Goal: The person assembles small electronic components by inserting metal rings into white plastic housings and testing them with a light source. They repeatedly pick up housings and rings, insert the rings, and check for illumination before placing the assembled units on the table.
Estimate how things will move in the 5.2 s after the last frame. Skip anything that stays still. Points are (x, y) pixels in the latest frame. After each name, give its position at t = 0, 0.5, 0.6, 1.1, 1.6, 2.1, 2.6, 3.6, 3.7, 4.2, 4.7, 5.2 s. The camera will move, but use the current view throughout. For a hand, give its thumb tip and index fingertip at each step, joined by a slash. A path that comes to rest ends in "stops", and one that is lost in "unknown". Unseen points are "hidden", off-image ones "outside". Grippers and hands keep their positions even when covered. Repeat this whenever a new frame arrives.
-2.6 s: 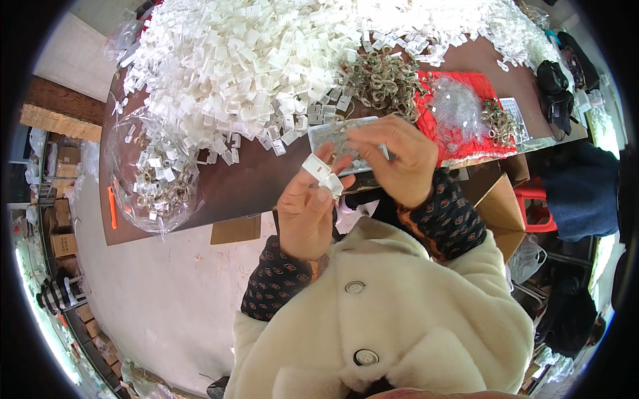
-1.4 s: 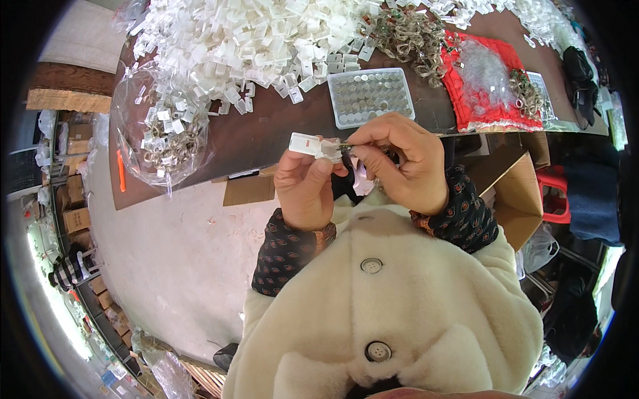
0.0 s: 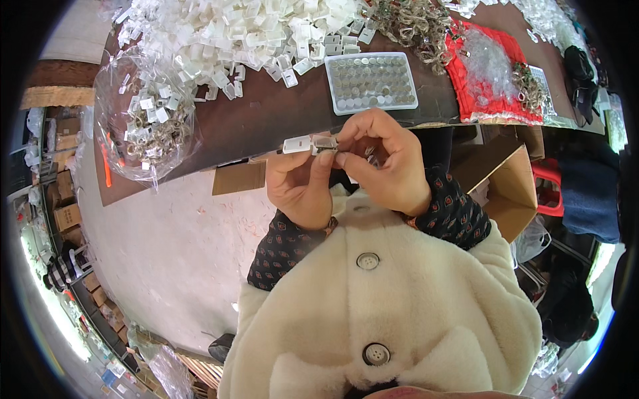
white hinged plastic housing: (310, 145) (304, 143) (308, 146) (302, 142) (298, 142) (306, 144) (329, 136) (325, 135) (328, 132) (328, 133) (330, 133) (369, 128)
small green circuit board with coiled wire: (327, 148) (322, 146) (326, 146) (316, 150) (309, 151) (320, 149) (543, 83) hidden hidden hidden hidden hidden
left hand: (324, 158)/(304, 153) (319, 157)/(298, 152) (326, 157)/(304, 153) (312, 161)/(292, 152) (298, 157)/(288, 148) (307, 157)/(297, 152) (327, 146)/(318, 138) (325, 146)/(315, 137) (327, 144)/(317, 136) (330, 145)/(319, 136) (332, 144)/(322, 136) (372, 138)/(370, 115)
right hand: (342, 158)/(342, 141) (341, 157)/(344, 137) (342, 157)/(345, 138) (339, 149)/(344, 133) (334, 158)/(337, 143) (341, 151)/(344, 126) (534, 76)/(539, 71) outside outside outside outside (435, 28)/(440, 30)

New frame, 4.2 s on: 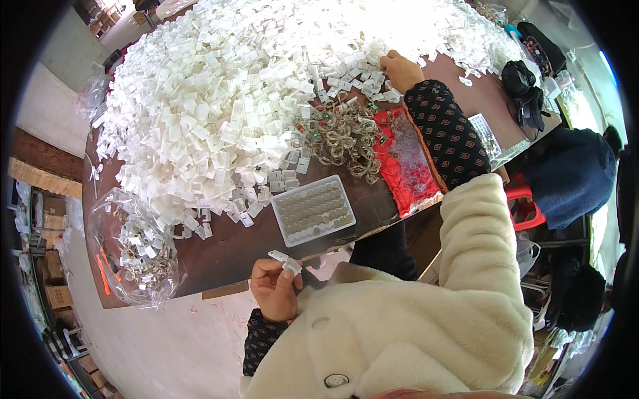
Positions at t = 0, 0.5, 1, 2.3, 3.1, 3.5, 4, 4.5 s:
white hinged plastic housing: (286, 261) (287, 261) (312, 261) (273, 290) (268, 286) (267, 286) (267, 280) (263, 278)
small green circuit board with coiled wire: hidden hidden hidden (291, 294) (286, 291) (285, 292) (281, 292) (278, 291)
left hand: (288, 271)/(279, 265) (290, 270)/(281, 263) (317, 266)/(310, 252) (289, 299)/(275, 288) (282, 296)/(270, 290) (281, 299)/(268, 288) (281, 293)/(267, 287) (273, 292)/(263, 281)
right hand: (387, 69)/(383, 66) (386, 69)/(381, 67) (354, 154)/(359, 152) (307, 292)/(296, 287) (300, 288)/(287, 283) (299, 292)/(284, 286) (297, 295)/(281, 287) (291, 295)/(278, 285)

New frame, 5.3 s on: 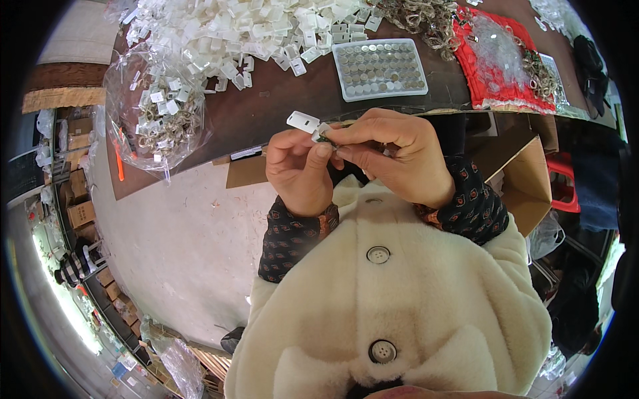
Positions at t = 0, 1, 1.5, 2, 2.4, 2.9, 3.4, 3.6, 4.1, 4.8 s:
white hinged plastic housing: (310, 126) (310, 131) (308, 132) (309, 135) (304, 134) (302, 139) (300, 133) (301, 132) (308, 133) (304, 137)
small green circuit board with coiled wire: (326, 141) (325, 136) (323, 137) (327, 145) (319, 143) (320, 144) (311, 142) (312, 141) (314, 142) (318, 146)
left hand: (318, 150)/(305, 135) (317, 144)/(303, 139) (320, 148)/(301, 141) (330, 154)/(304, 147) (315, 153)/(297, 147) (316, 154)/(295, 150) (296, 151)/(292, 141) (293, 147)/(294, 142) (287, 141)/(311, 131) (303, 155)/(292, 147)
right hand: (344, 153)/(330, 134) (345, 146)/(337, 126) (345, 149)/(343, 123) (352, 151)/(351, 122) (341, 159)/(335, 129) (340, 155)/(336, 121) (329, 155)/(333, 123) (329, 157)/(330, 132) (330, 157)/(323, 134) (338, 156)/(333, 128)

